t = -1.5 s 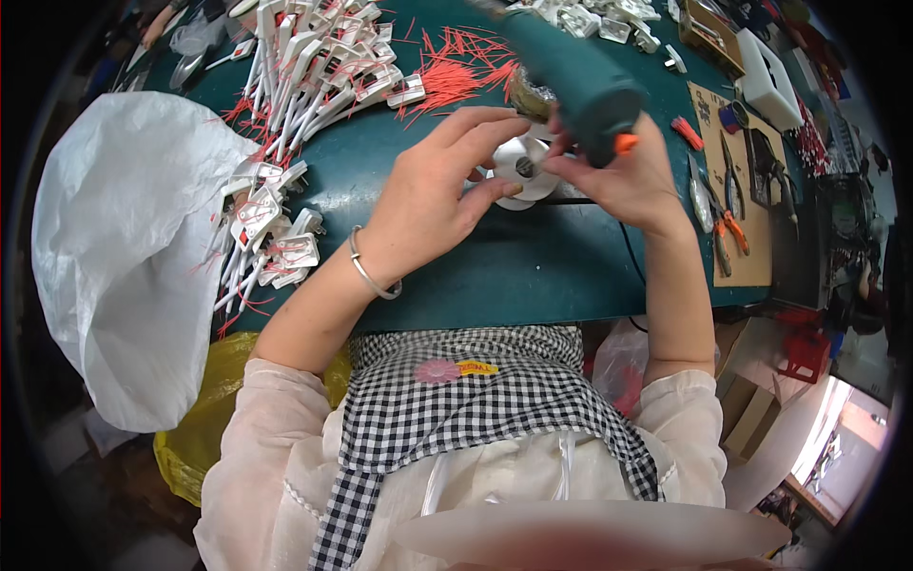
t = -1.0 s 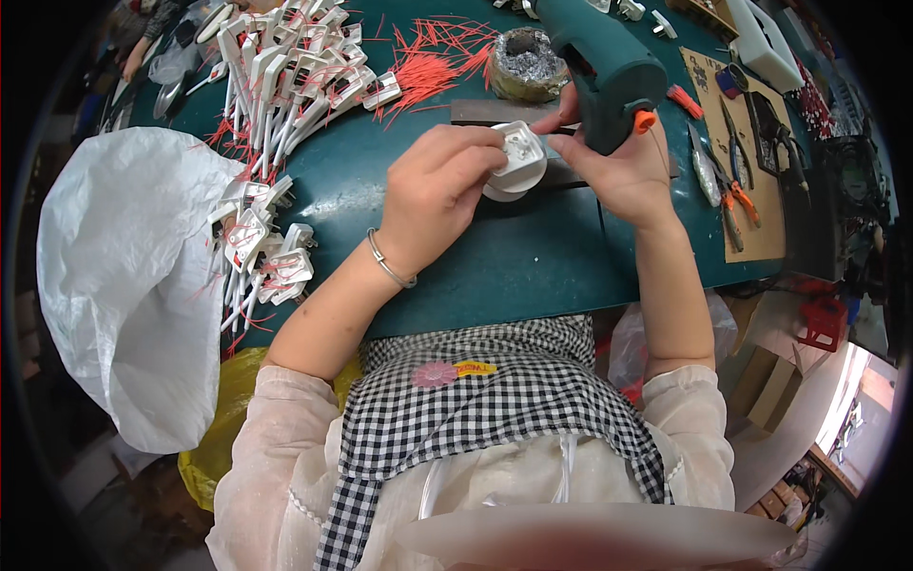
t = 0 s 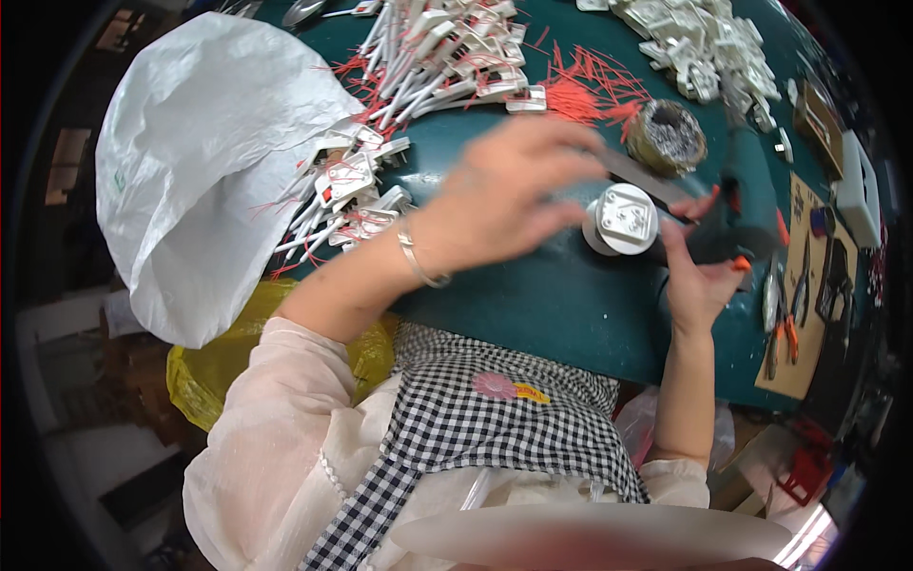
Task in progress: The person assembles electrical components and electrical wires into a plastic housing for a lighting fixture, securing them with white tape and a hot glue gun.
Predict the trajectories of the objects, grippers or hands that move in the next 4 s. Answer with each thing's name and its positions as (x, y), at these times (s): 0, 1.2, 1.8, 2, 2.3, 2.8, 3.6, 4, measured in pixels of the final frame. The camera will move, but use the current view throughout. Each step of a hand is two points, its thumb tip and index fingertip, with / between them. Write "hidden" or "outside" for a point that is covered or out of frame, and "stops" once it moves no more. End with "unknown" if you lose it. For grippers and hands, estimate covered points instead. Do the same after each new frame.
green soldering gun: (745, 193) (761, 234) (730, 265) (729, 267) (766, 269) (768, 258) (792, 295) (789, 343)
white plug with stem and red wires: hidden (620, 254) (607, 228) (607, 233) (589, 259) (589, 259) (606, 159) hidden
left hand: (572, 197)/(591, 162) (617, 299)/(655, 248) (619, 241)/(662, 221) (613, 251)/(658, 229) (604, 284)/(653, 266) (623, 290)/(642, 265) (645, 194)/(643, 190) unknown
right hand: (665, 220)/(700, 199) (666, 260)/(714, 231) (623, 307)/(673, 277) (621, 309)/(671, 271) (660, 286)/(721, 255) (655, 275)/(713, 246) (733, 335)/(758, 275) (742, 404)/(751, 340)

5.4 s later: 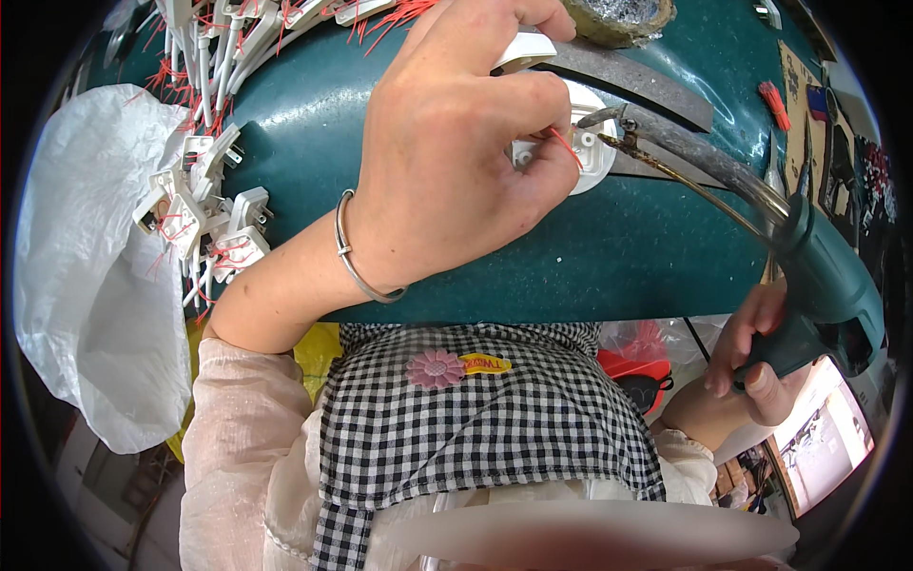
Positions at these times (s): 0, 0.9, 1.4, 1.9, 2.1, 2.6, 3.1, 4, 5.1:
green soldering gun: (816, 271) (826, 276) (825, 273) (832, 277) (823, 273) (819, 292) (816, 289) (841, 311) (815, 337)
left hand: (556, 112)/(556, 108) (566, 123)/(575, 118) (562, 128)/(572, 121) unknown
right hand: (760, 371)/(769, 310) (761, 379)/(774, 300) (760, 379)/(775, 312) (763, 381)/(780, 320) (759, 378)/(777, 315) (744, 383)/(771, 327) (740, 378)/(749, 306) (764, 405)/(794, 294) (744, 409)/(771, 308)

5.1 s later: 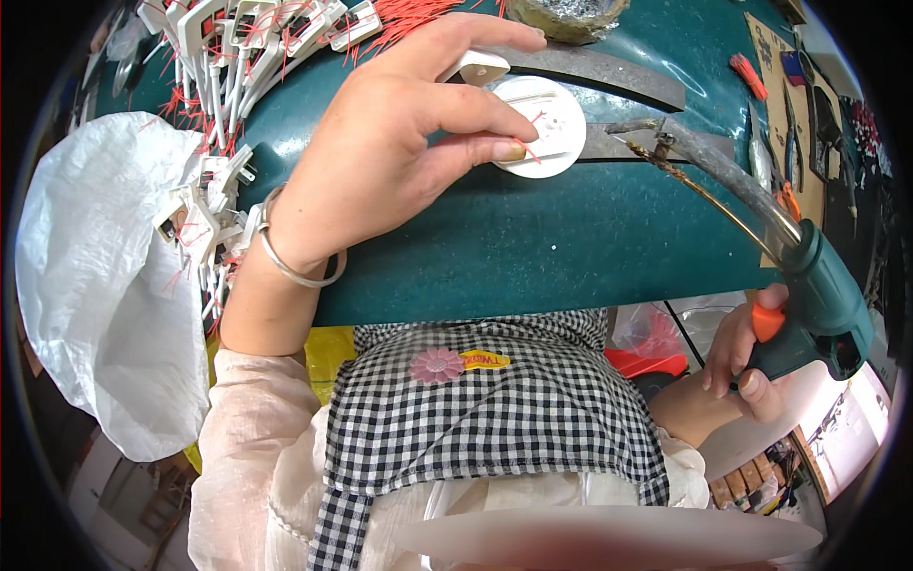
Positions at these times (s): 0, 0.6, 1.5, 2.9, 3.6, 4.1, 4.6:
green soldering gun: (816, 290) (812, 294) (800, 287) (802, 270) (794, 271) (794, 277) (837, 291)
white plug with stem and red wires: (478, 67) (474, 70) (494, 90) (487, 100) (492, 105) (495, 104) (497, 99)
left hand: (508, 156)/(515, 137) (502, 157)/(526, 132) (529, 116)/(529, 102) (549, 116)/(542, 116) (558, 122)/(549, 117) (517, 123)/(517, 116) (549, 107)/(542, 106)
right hand: (753, 374)/(768, 270) (747, 380)/(764, 281) (733, 376)/(746, 280) (732, 371)/(747, 299) (722, 365)/(745, 301) (719, 364)/(743, 309) (753, 390)/(787, 268)

